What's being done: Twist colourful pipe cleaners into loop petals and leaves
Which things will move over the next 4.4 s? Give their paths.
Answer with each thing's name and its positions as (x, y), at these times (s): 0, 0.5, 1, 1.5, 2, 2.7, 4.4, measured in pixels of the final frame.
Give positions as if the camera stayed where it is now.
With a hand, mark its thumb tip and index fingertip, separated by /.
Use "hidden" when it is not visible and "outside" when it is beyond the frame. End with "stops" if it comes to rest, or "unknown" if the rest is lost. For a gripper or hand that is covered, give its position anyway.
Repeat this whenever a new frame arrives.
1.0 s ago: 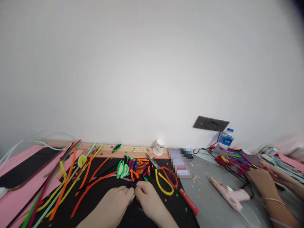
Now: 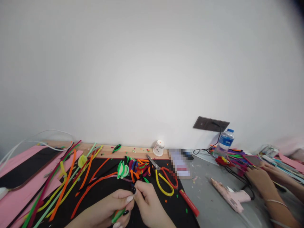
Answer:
green and orange pipe cleaner leaf: (119, 215) (124, 208) (124, 207) (124, 207) (124, 206) hidden (121, 168)
scissors with yellow and red handles: (161, 172) (161, 172) (161, 172) (161, 172) (161, 172) (160, 172) (136, 187)
left hand: (134, 196)/(128, 210) (136, 191)/(131, 207) (129, 194)/(130, 203) (129, 197)/(130, 208) (136, 191)/(131, 208) (132, 181)/(132, 194) (115, 175)/(122, 172)
right hand: (134, 189)/(140, 202) (138, 182)/(141, 196) (138, 189)/(141, 198) (136, 188)/(140, 197) (135, 187)/(140, 197) (168, 183)/(166, 174) (133, 205)/(141, 194)

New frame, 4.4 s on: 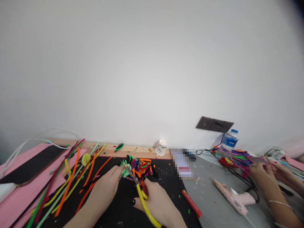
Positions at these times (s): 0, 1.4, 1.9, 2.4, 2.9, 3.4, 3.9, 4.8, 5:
green and orange pipe cleaner leaf: (124, 167) (124, 166) (124, 167) (124, 167) (122, 166) (118, 174) (119, 171) (124, 169) (124, 169)
left hand: (117, 173)/(125, 170) (117, 174)/(123, 169) (115, 176)/(123, 171) (119, 174)/(123, 179) (124, 169)/(122, 181) (118, 177)/(113, 186) (120, 171)/(123, 165) (120, 170)/(122, 171) (119, 171)/(123, 172)
right hand: (136, 204)/(143, 193) (134, 199)/(142, 196) (135, 197)/(141, 197) (136, 195)/(142, 198) (138, 195)/(144, 195) (138, 204)/(145, 200) (137, 194)/(143, 197) (135, 194)/(141, 201) (135, 195)/(141, 200)

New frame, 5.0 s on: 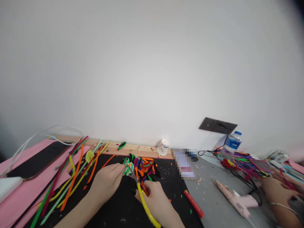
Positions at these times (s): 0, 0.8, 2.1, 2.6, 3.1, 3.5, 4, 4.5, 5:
green and orange pipe cleaner leaf: (128, 168) (118, 181) (110, 195) (126, 168) (126, 171) (127, 168) (126, 167) (128, 168) (129, 168)
scissors with yellow and red handles: (140, 184) (142, 186) (140, 194) (142, 184) stops
left hand: (122, 169)/(126, 170) (127, 172)/(123, 180) (119, 181)/(124, 178) (128, 165)/(127, 171) (129, 165)/(128, 174) (130, 167)/(131, 173) (129, 168)/(130, 173) (131, 171)/(131, 168) (124, 171)/(126, 169)
right hand: (139, 194)/(144, 198) (142, 198)/(149, 198) (134, 213)/(148, 203) (137, 201)/(141, 188) unknown

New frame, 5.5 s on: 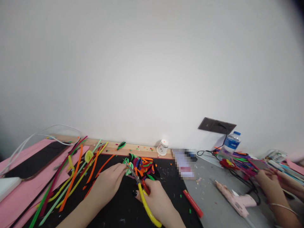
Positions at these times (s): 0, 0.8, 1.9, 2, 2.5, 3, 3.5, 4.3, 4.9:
green and orange pipe cleaner leaf: (127, 165) (114, 189) (127, 166) (127, 166) (127, 166) (127, 167) (127, 167) (127, 168) (124, 172)
scissors with yellow and red handles: (141, 184) (141, 189) (143, 181) (143, 181) (143, 183) (144, 184) (145, 185) (144, 184) (159, 169)
left hand: (124, 171)/(128, 169) (125, 176)/(123, 180) (127, 166)/(128, 170) (127, 167)/(128, 171) (128, 169)/(127, 176) (129, 169)/(126, 179) (129, 170)/(127, 179) (129, 171)/(127, 180) (128, 167)/(129, 170)
right hand: (138, 195)/(144, 196) (140, 204)/(148, 199) (141, 197)/(147, 188) (141, 197)/(147, 189) (139, 196)/(147, 191) (150, 194)/(152, 193) (151, 194)/(154, 194) (143, 193)/(150, 193) (160, 175)/(161, 175)

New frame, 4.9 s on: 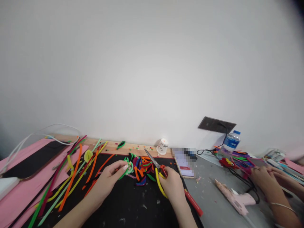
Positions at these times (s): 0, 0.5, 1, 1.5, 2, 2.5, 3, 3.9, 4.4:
green and orange pipe cleaner leaf: (124, 172) (134, 174) (142, 180) (142, 183) (142, 182) (138, 186) (142, 182) (136, 183) (134, 185)
left hand: (128, 166)/(129, 169) (130, 168)/(130, 167) (140, 181)/(135, 185) (142, 184)/(137, 194) (143, 183)/(139, 194) (139, 181)/(134, 198) (142, 183)/(137, 201) (140, 179)/(133, 194) (137, 180)/(132, 198)
right hand: (160, 174)/(161, 174) (167, 166)/(165, 164) (146, 175)/(148, 185) (145, 177)/(146, 190) (145, 178)/(145, 191) (144, 181)/(142, 190) (145, 177)/(150, 190) (140, 181)/(140, 199) (141, 181)/(136, 196)

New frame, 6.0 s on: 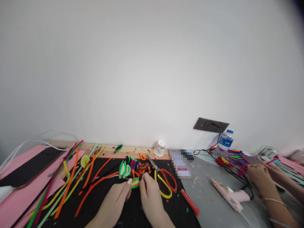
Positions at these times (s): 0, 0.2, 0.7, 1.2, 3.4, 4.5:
green and orange pipe cleaner leaf: (135, 183) (136, 183) (136, 181) (124, 170) stops
short orange pipe cleaner: (90, 173) (90, 173) (90, 173) (90, 173) (99, 156) (139, 180)
short dark orange pipe cleaner: (101, 169) (101, 169) (101, 169) (101, 169) (103, 153) (137, 186)
left hand: (131, 181)/(127, 200) (132, 181)/(126, 197) (131, 180)/(123, 193) (120, 170)/(116, 184) (99, 158)/(101, 156) (136, 185)/(133, 200)

